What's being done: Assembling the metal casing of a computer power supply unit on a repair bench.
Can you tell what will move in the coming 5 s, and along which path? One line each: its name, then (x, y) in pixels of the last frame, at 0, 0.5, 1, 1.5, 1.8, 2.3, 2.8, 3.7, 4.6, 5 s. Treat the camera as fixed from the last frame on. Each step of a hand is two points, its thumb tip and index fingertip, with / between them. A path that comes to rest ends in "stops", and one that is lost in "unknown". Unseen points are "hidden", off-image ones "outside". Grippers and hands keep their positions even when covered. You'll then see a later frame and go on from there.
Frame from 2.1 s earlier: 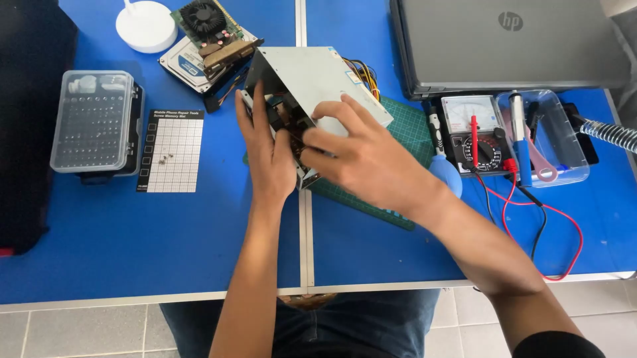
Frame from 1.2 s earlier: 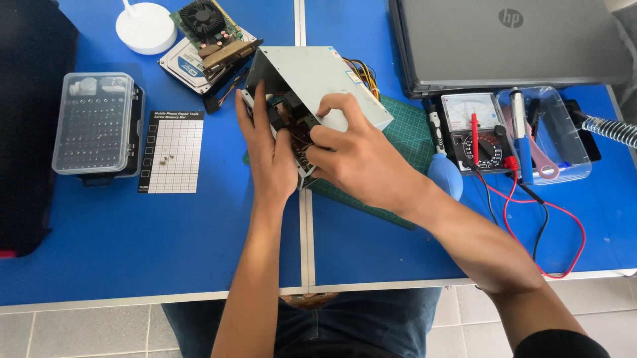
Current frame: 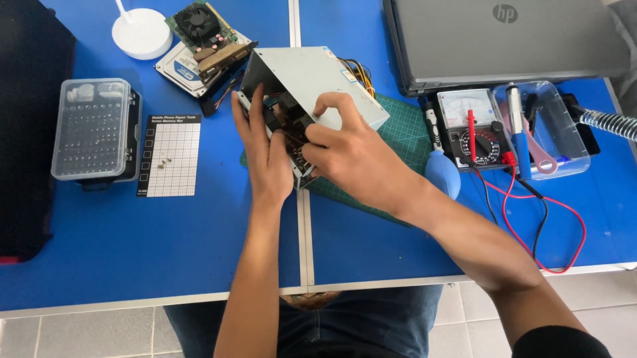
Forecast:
left hand: (274, 128)/(261, 89) (274, 128)/(261, 89) (275, 127)/(262, 90) (275, 127)/(262, 90) (277, 128)/(264, 89) (274, 133)/(259, 87) (275, 132)/(258, 86) (271, 122)/(277, 110) (298, 135)/(271, 97) (285, 143)/(270, 95)
right hand: (318, 144)/(326, 165) (314, 147)/(325, 164) (317, 142)/(326, 166) (308, 158)/(322, 163) (306, 155)/(320, 161) (310, 171)/(315, 160) (310, 170)/(313, 162) (309, 167)/(314, 163) (304, 175)/(314, 167) (311, 170)/(324, 166)

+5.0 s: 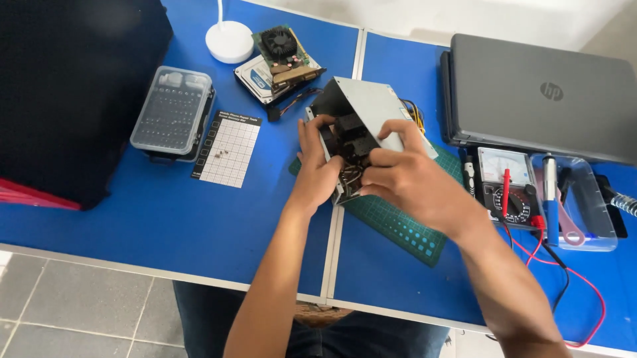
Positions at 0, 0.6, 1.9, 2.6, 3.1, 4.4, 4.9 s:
analog multimeter with probes: (508, 187) (508, 187) (508, 187) (508, 187) (508, 187) (508, 187) (504, 216)
left hand: (336, 161)/(334, 117) (338, 159)/(335, 120) (339, 157)/(334, 125) (334, 142)/(338, 132) (333, 147)/(340, 133) (328, 132)/(332, 121) (336, 121)/(342, 122)
right hand: (357, 190)/(369, 188) (354, 189)/(363, 186) (357, 189)/(359, 188) (363, 184)/(364, 186) (364, 181)/(365, 188) (356, 174)/(349, 123) (348, 173)/(340, 127)

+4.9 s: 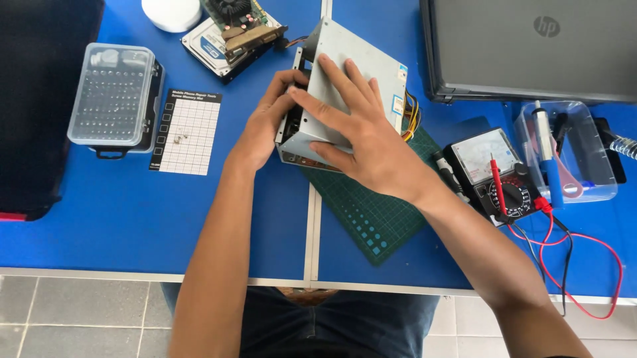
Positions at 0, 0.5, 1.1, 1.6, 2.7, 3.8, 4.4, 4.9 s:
grey metal power supply unit: (340, 95) (345, 97) (345, 98) (345, 96) (350, 97) (362, 104) (361, 111) (364, 111)
blue rubber air blower: hidden (464, 209) (446, 198) stops
left hand: (297, 86)/(306, 87) (302, 100)/(313, 85) (304, 93)/(317, 81) (304, 87)/(319, 80) (300, 87)/(323, 76) (327, 91)/(315, 39) (304, 75)/(306, 48) (309, 76)/(306, 46)
right hand: (316, 145)/(297, 93) (301, 142)/(304, 121) (304, 139)/(290, 107) (318, 131)/(296, 91) (307, 135)/(273, 99) (328, 68)/(330, 15) (319, 55)/(310, 40) (397, 20)/(380, 16)

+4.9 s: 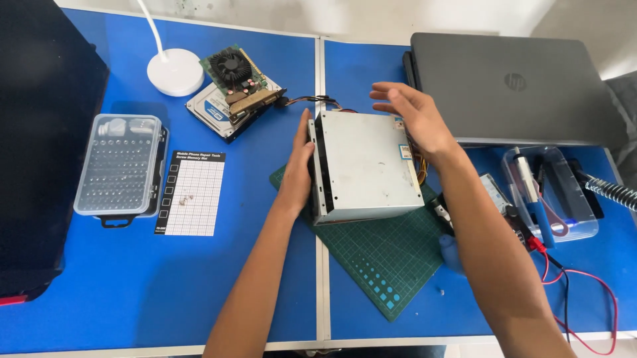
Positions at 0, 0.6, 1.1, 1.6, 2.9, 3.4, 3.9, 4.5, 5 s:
grey metal power supply unit: (365, 167) (364, 169) (364, 168) (364, 169) (369, 173) stops
analog multimeter with probes: (500, 209) (500, 209) (500, 209) (500, 209) (500, 209) (493, 188) stops
blue rubber air blower: (450, 252) (450, 252) (450, 252) (450, 252) hidden hidden (475, 246) stops
left hand: (313, 139)/(307, 109) (306, 134)/(312, 110) (343, 146)/(306, 114) (353, 167)/(307, 111) (322, 158)/(309, 125) (334, 181)/(317, 149) (325, 185)/(328, 156) (326, 185)/(327, 158) (349, 211)/(326, 148)
right hand: (392, 91)/(374, 84) (350, 119)/(347, 102) (348, 119)/(348, 104) (345, 121)/(345, 105) (326, 235)/(309, 152) (360, 226)/(354, 180) (356, 240)/(345, 190) (347, 250)/(366, 188) (382, 259)/(365, 201)

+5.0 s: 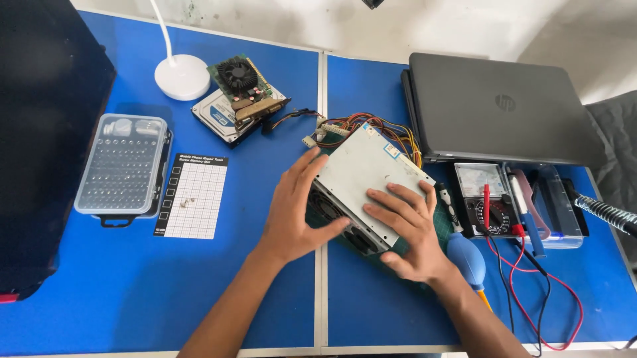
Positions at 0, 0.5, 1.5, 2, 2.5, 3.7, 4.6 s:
grey metal power supply unit: (369, 187) (368, 186) (361, 190) (353, 196) (335, 200) (324, 196) (326, 197)
green cutting mat: (378, 231) (378, 231) (368, 223) (361, 225) (347, 222) (345, 228) (345, 228)
left hand: (349, 218)/(329, 156) (358, 220)/(332, 156) (296, 185)/(286, 180) (287, 196)/(276, 194) (270, 208)/(258, 206) (344, 264)/(333, 210) (338, 259)/(314, 194)
right hand: (381, 265)/(364, 209) (389, 243)/(383, 189) (365, 279)/(373, 185) (361, 282)/(368, 188) (351, 286)/(355, 187) (350, 259)/(346, 206) (364, 261)/(351, 198)

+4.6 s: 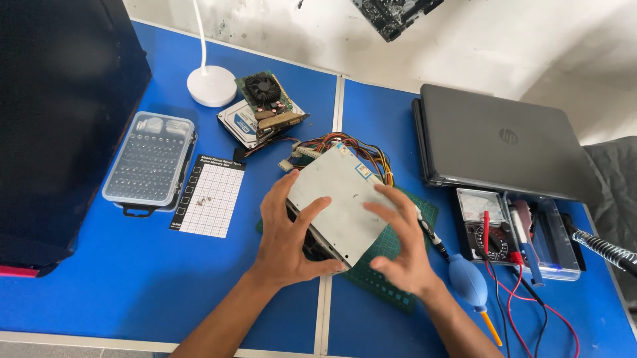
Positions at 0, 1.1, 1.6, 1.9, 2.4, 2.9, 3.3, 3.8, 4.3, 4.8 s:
grey metal power supply unit: (338, 205) (337, 206) (334, 207) (336, 207) (335, 207) (337, 207) (337, 207) (333, 212) (321, 223) (321, 223)
left hand: (347, 264)/(330, 199) (320, 223)/(307, 184) (272, 146)/(256, 123) (278, 147)/(256, 125) (277, 169)/(278, 151) (277, 172)/(285, 166) (278, 183)/(292, 168) (269, 206)/(280, 204) (249, 238)/(258, 230) (257, 224)/(273, 209)
right hand: (374, 265)/(364, 207) (374, 243)/(369, 200) (373, 244)/(367, 201) (374, 248)/(370, 202) (367, 250)/(377, 193) (423, 202)/(433, 174) (389, 219)/(394, 196) (382, 211)/(382, 189) (367, 203)/(362, 184) (381, 207)/(372, 181)

